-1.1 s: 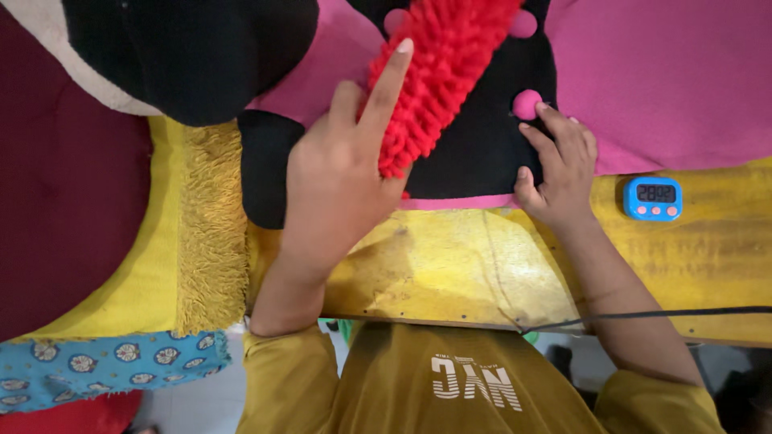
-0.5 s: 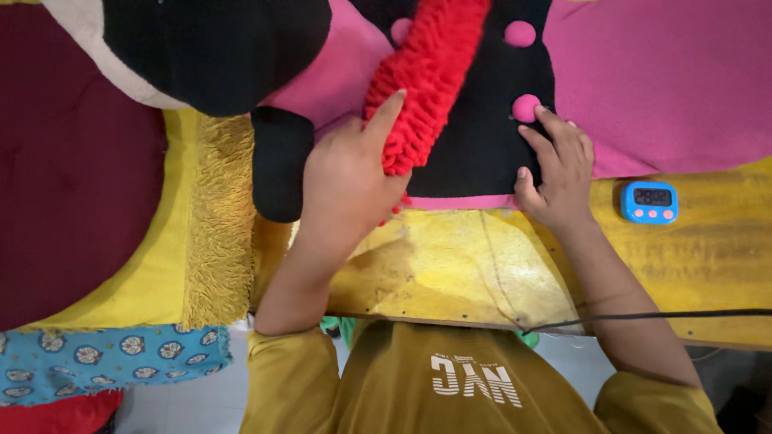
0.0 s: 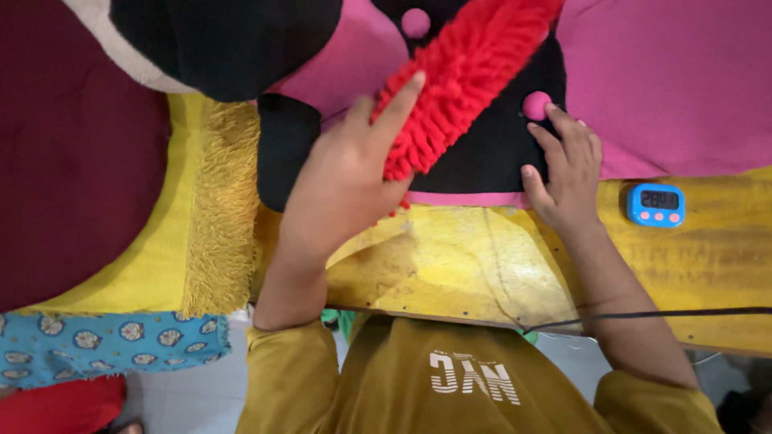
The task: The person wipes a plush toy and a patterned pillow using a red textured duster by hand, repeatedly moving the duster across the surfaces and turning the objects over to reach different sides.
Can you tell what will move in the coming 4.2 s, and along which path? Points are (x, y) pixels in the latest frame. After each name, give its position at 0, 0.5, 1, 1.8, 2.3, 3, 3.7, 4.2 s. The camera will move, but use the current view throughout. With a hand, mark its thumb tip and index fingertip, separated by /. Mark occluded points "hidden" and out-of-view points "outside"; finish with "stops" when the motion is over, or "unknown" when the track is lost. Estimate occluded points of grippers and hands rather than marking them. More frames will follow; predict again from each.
red chenille duster: (461, 82) (411, 68) (365, 70) (485, 68) (675, 58) (463, 85) (398, 96) (361, 102)
left hand: (411, 172)/(418, 76) (391, 144)/(380, 61) (372, 124)/(337, 37) (465, 160)/(452, 83) (607, 178)/(624, 53) (448, 183)/(424, 89) (371, 198)/(366, 115) (348, 197)/(320, 124)
right hand: (521, 168)/(535, 128) (521, 169)/(532, 125) (521, 167)/(532, 124) (519, 168)/(536, 126) (523, 151)/(536, 108) (522, 168)/(535, 124) stops

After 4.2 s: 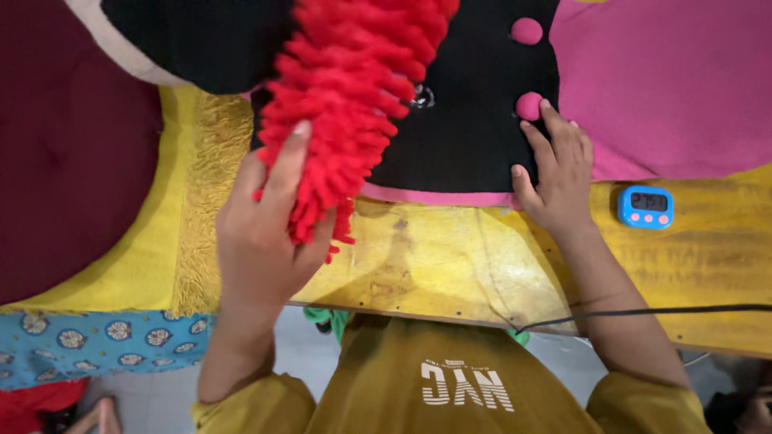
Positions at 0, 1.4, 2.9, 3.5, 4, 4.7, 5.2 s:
red chenille duster: (347, 102) (418, 83) (430, 103) (388, 104) (420, 107) (578, 113) (626, 106)
pink and black plush toy: (470, 96) (470, 96) (470, 96) (470, 96) (486, 96) (594, 155) (646, 171)
blue digital timer: (647, 207) (654, 209) (441, 243) hidden hidden (339, 205) hidden
left hand: (332, 201)/(302, 125) (402, 167)/(377, 97) (404, 189)/(387, 110) (384, 189)/(354, 124) (391, 182)/(379, 114) (517, 171)/(538, 97) unknown
right hand: (513, 171)/(527, 126) (610, 198)/(639, 167) (445, 266)/(432, 225) (393, 246)/(388, 218) (553, 171)/(568, 149) (624, 262)/(658, 256) (600, 266)/(636, 289)

